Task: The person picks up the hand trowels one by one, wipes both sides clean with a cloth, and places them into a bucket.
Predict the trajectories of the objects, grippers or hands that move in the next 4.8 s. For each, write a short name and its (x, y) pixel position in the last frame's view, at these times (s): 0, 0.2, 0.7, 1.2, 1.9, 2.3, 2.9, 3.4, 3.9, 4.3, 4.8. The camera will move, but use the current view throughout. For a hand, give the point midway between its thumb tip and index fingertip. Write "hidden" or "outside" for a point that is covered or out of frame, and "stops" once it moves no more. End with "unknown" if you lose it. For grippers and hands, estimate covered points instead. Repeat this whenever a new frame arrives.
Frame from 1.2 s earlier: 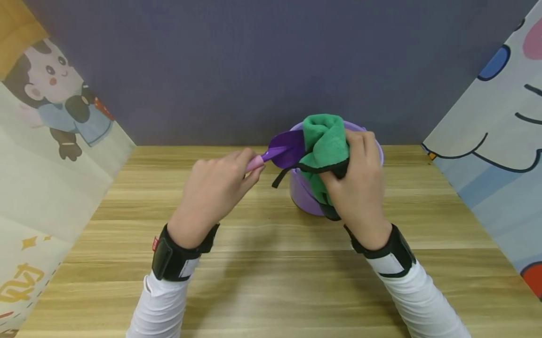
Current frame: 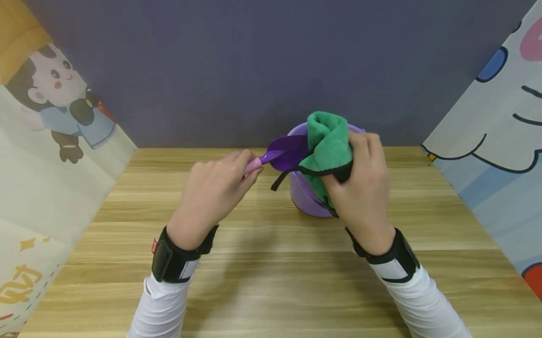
green cloth with black trim: (328, 155) (322, 158) (311, 161) (305, 163) (305, 163) (304, 163) (305, 163) (308, 162) (309, 162) (315, 160) (321, 158)
right hand: (335, 148) (329, 153) (318, 157) (311, 160) (312, 158) (311, 158) (312, 157) (315, 154) (317, 153) (323, 150) (329, 148)

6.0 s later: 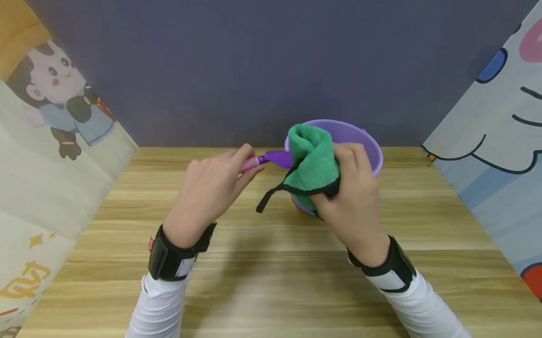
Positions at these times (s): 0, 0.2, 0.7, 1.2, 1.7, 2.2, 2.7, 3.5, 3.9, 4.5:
purple trowel with pink handle: (268, 159) (265, 160) (265, 161) (264, 160) (264, 160) (267, 161) (267, 162) (276, 173) stops
green cloth with black trim: (313, 166) (303, 169) (300, 169) (302, 168) (307, 167) (312, 166) (320, 164) (303, 176) stops
left hand: (257, 168) (257, 167) (255, 166) (254, 166) (254, 165) (254, 166) (255, 167) (269, 175) stops
right hand: (320, 161) (311, 166) (307, 166) (309, 163) (313, 160) (318, 156) (327, 154) (308, 169) (306, 168) (309, 164)

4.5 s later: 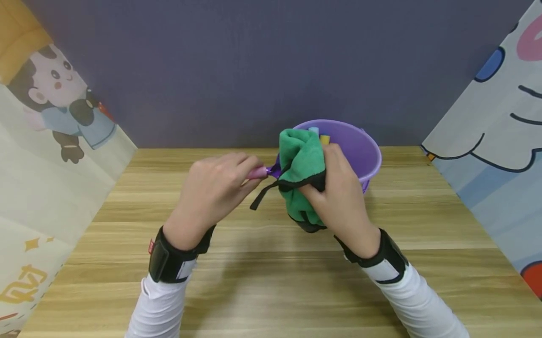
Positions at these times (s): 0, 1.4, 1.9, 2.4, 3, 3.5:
purple trowel with pink handle: (272, 171) (271, 165) (293, 162) (308, 155) (312, 164) hidden
green cloth with black trim: (302, 173) (323, 161) (370, 141) (387, 136) (382, 139) (420, 145)
left hand: (263, 173) (260, 171) (280, 166) (315, 151) (327, 139) (325, 135)
right hand: (305, 163) (328, 148) (382, 124) (398, 120) (393, 123) (436, 124)

